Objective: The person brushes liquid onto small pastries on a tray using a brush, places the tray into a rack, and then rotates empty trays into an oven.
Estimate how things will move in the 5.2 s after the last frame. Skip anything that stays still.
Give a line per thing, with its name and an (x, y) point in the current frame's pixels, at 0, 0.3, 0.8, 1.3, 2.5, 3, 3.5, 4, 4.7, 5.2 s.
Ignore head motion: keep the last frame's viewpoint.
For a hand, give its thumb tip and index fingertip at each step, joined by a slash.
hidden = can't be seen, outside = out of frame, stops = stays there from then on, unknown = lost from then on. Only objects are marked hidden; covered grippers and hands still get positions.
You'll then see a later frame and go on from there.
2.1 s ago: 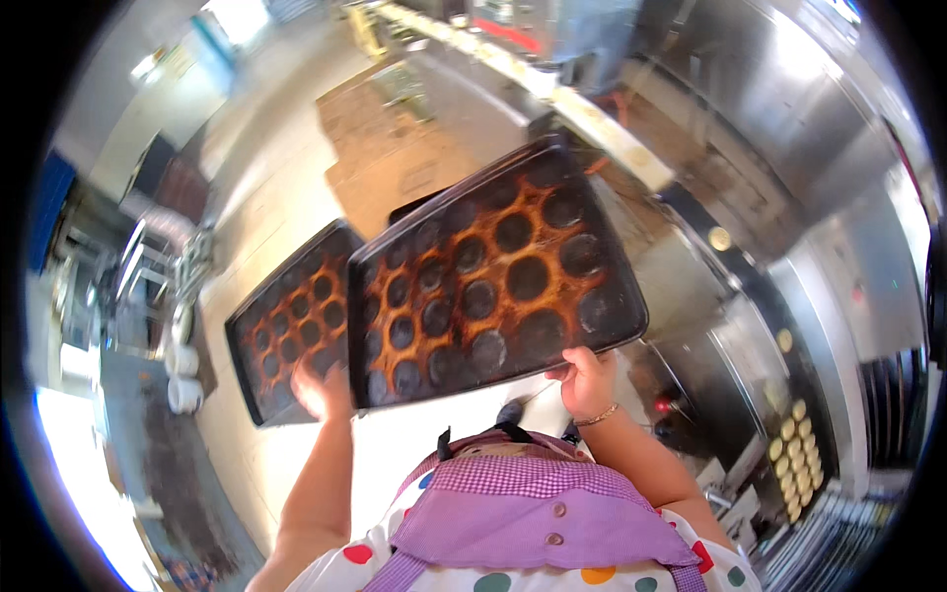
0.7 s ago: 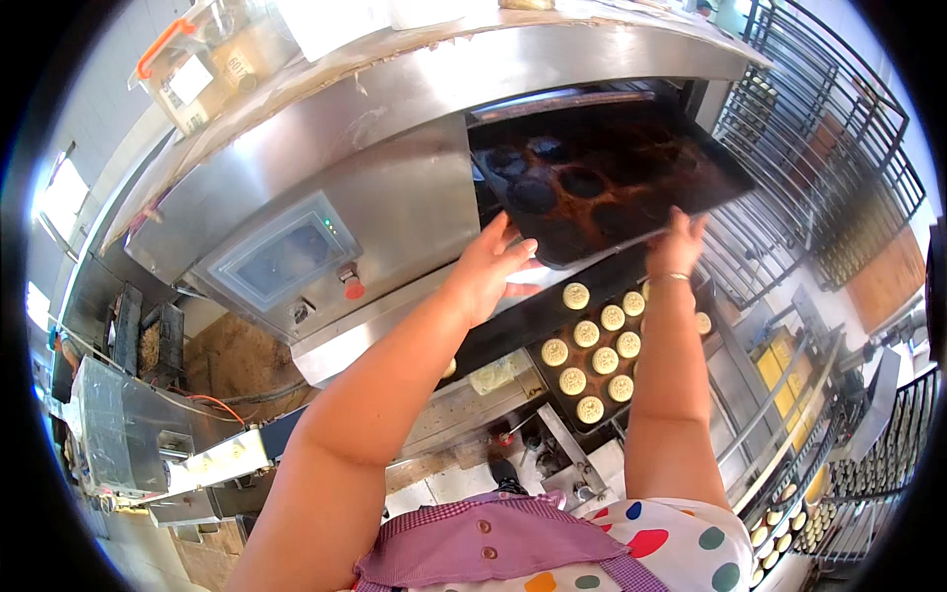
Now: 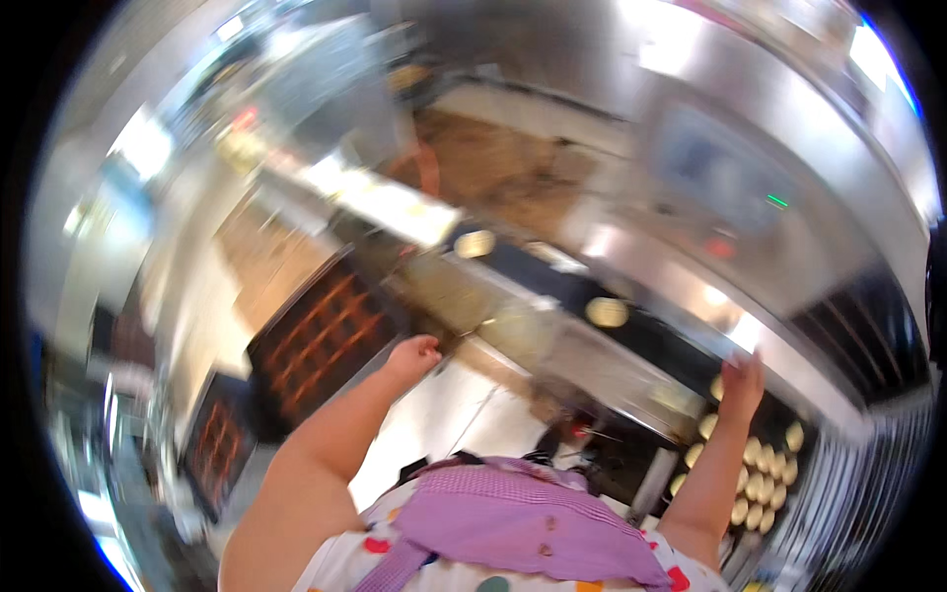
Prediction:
empty dark baking tray: (218, 444) (218, 444) (220, 451) (230, 423) (849, 506) (915, 356) hidden hidden hidden hidden
left hand: (434, 361)/(429, 348) (270, 417)/(259, 418) (267, 435)/(268, 440) (253, 447)/(252, 440) (776, 484)/(816, 428) (786, 380)/(796, 346) (628, 395)/(634, 383) (481, 519)/(483, 515) outside outside
right hand: (750, 358)/(750, 349) (523, 441)/(522, 433) (378, 473)/(383, 462) (291, 462)/(293, 449) (795, 571)/(813, 581) (880, 332)/(885, 367) (825, 337)/(821, 333) (505, 563)/(492, 567) outside outside

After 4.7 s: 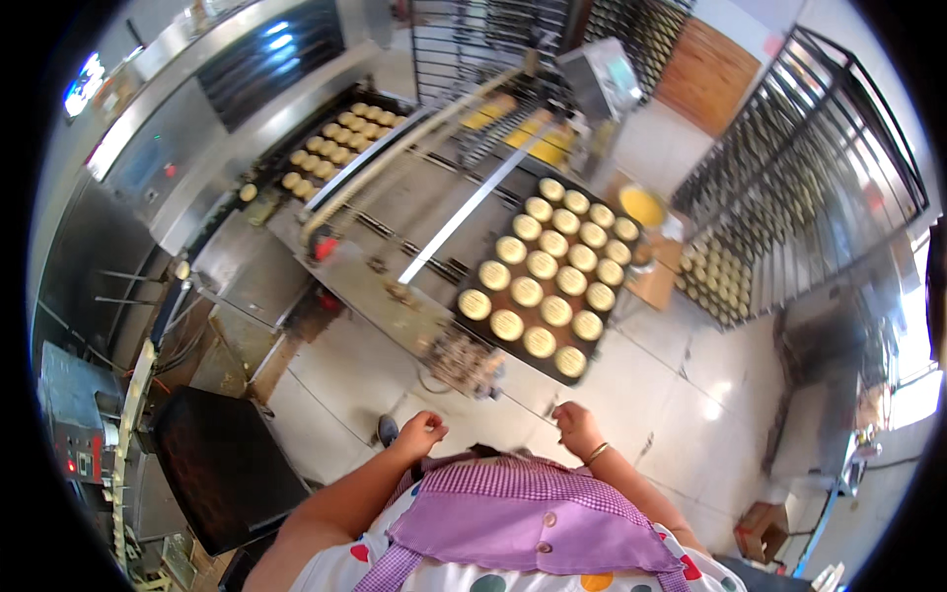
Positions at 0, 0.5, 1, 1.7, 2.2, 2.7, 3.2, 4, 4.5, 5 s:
baking tray of round pastries: (547, 274) (547, 274) (547, 274) (552, 271) (563, 286) (569, 289) (567, 293) (567, 303) stops
wooden pastry brush: (642, 268) (642, 268) (642, 268) (637, 270) (640, 248) (660, 195) (657, 209) (554, 248) (559, 217) (572, 204)
left hand: (448, 433)/(441, 427) (543, 424)/(537, 412) (616, 362)/(611, 354) (592, 340)/(592, 339) (603, 360)/(600, 359) (612, 362)/(612, 361) (614, 361)/(612, 362) (619, 377)/(618, 377) (615, 405)/(611, 406) (612, 413)/(607, 415)
right hand: (557, 414)/(554, 417) (658, 393)/(656, 390) (663, 314)/(661, 307) (654, 263)/(655, 253) (642, 244)/(638, 236) (657, 199)/(654, 190) (656, 209)/(656, 202) (561, 250)/(549, 238) (554, 236)/(547, 226) (570, 215)/(572, 216)

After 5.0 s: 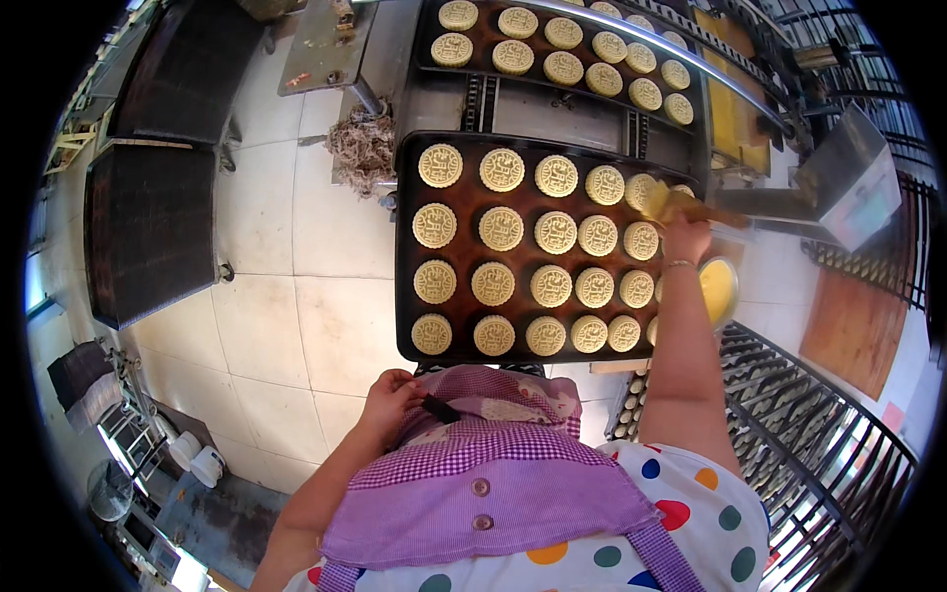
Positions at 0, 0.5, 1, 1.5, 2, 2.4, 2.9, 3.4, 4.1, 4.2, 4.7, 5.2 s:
wooden pastry brush: (688, 207) (618, 238) (663, 244) (721, 268) (731, 331) (728, 334) (695, 350) (690, 316) (692, 307) (660, 316) (667, 358) (699, 357)
left hand: (416, 381)/(414, 375) (434, 375)/(431, 368) (458, 373)/(454, 365) (514, 378)/(507, 367) (554, 389)/(546, 373) (550, 393)/(541, 377) (497, 399)/(491, 382) (430, 400)/(423, 383) (413, 403)/(406, 385) (416, 401)/(409, 383) (406, 391)/(398, 371) (365, 392)/(359, 380)
right hand: (672, 209)/(673, 213) (603, 245)/(608, 238) (649, 247)/(659, 240) (693, 271)/(701, 257) (715, 330)/(720, 327) (711, 326)/(722, 321) (674, 347)/(688, 327) (667, 304)/(673, 296) (672, 300)/(676, 296) (628, 303)/(631, 301) (640, 349)/(650, 337) (683, 350)/(687, 342)

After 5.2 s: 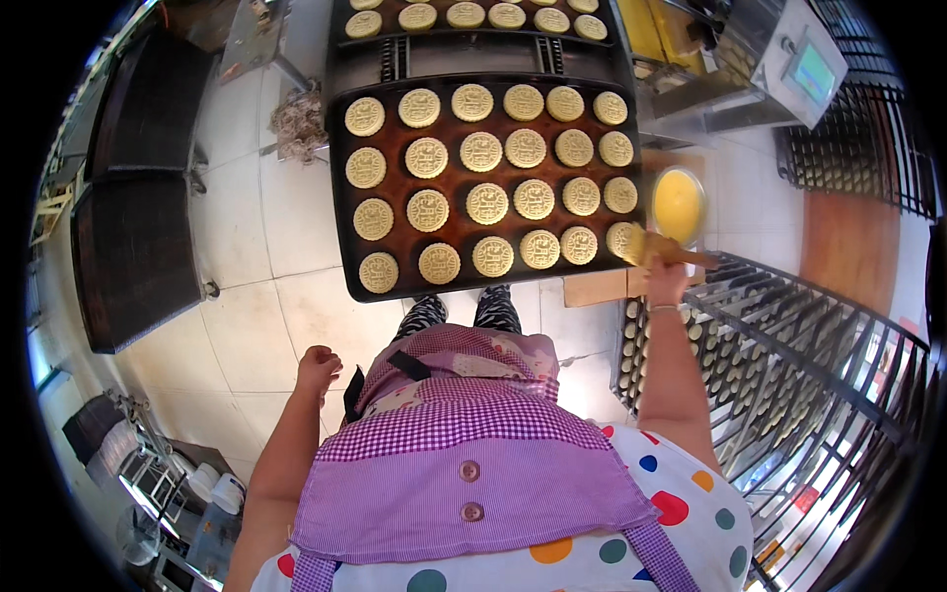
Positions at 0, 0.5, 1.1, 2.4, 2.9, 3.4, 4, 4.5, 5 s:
wooden pastry brush: (666, 252) (371, 265) (339, 78) (616, 246) (651, 109) (579, 270) (670, 255) (690, 259) (676, 264)
left hand: (338, 362)/(332, 353) (345, 376)/(338, 368) (349, 397)/(343, 391) (338, 284)/(334, 274) (331, 283)/(326, 274) (340, 276)/(337, 265) (340, 275)/(339, 262) (328, 278)/(325, 268) (331, 265)/(329, 260)
right hand: (650, 253)/(653, 245) (377, 284)/(374, 264) (354, 99)/(353, 86) (605, 252)/(597, 238) (636, 121)/(637, 113) (556, 275)/(556, 261) (641, 246)/(643, 249) (674, 255)/(675, 252) (649, 239)/(623, 242)

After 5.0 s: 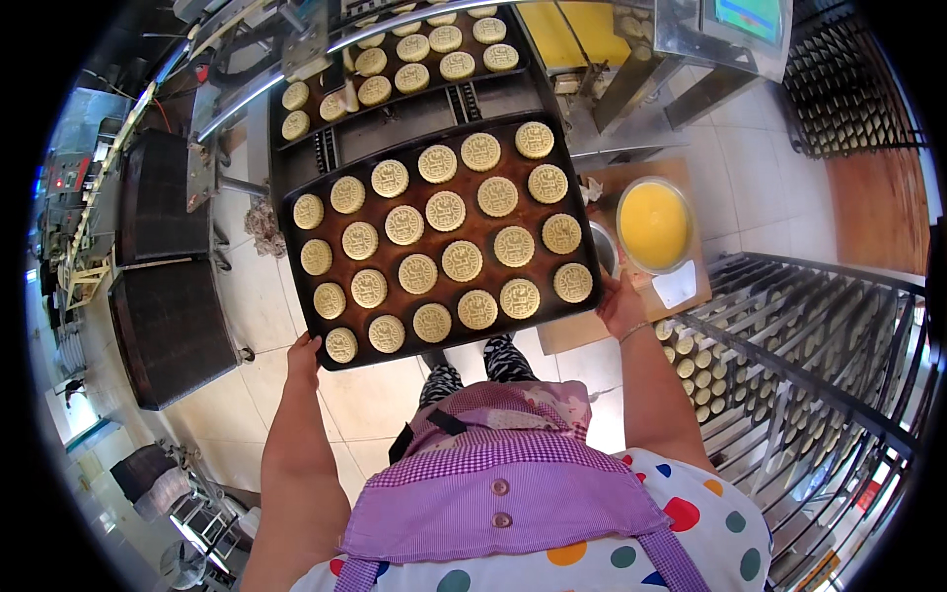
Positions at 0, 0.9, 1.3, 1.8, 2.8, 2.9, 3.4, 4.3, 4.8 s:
baking tray of round pastries: (441, 240) (537, 440) (616, 477) (663, 419) (714, 373) stops
baking tray of round pastries: (397, 62) (397, 62) (397, 62) (397, 62) (397, 62) (397, 62) (437, 206) (436, 221) (436, 223)
wooden pastry brush: (648, 290) (619, 300) stops
round embossed pastry: hidden hidden hidden hidden (524, 199) (524, 199) (524, 199) (516, 228) (514, 234)
left hand: (315, 335)/(317, 330) (361, 416)/(375, 384) (522, 426)/(536, 407) (606, 338)/(603, 315) (467, 374)/(459, 353) (448, 350)/(437, 332) (415, 310)/(417, 306) (415, 339)/(408, 335) (413, 342)/(410, 338)
right hand: (626, 266)/(597, 274) (610, 470)/(591, 463) (606, 510)/(589, 504) (633, 482)/(620, 471) (619, 424)/(610, 419) (624, 405)/(617, 400) (570, 278)/(575, 257) (512, 250)/(507, 212) (645, 277)/(661, 264)

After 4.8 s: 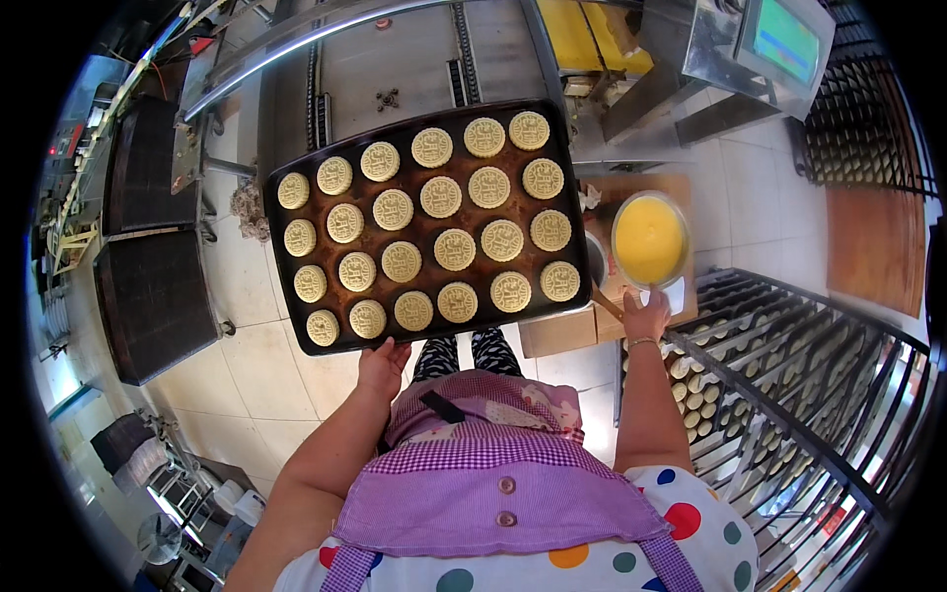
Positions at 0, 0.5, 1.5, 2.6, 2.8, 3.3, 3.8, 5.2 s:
wooden pastry brush: (607, 303) (608, 267) (682, 265) (452, 140) (485, 131) (502, 135) (401, 210) (692, 264)
left hand: (392, 337)/(389, 333) (385, 337)/(387, 333) (382, 339)/(382, 336) (341, 382)/(341, 376) (336, 386)/(335, 373) (332, 390)/(333, 381) (334, 380)/(336, 370) (441, 386)/(438, 371)
right hand: (630, 296)/(649, 284) (604, 272)/(608, 264) (677, 267)/(686, 263) (456, 154)/(469, 132) (483, 151)/(494, 137) (506, 139)/(522, 145) (411, 220)/(421, 204) (676, 261)/(683, 265)

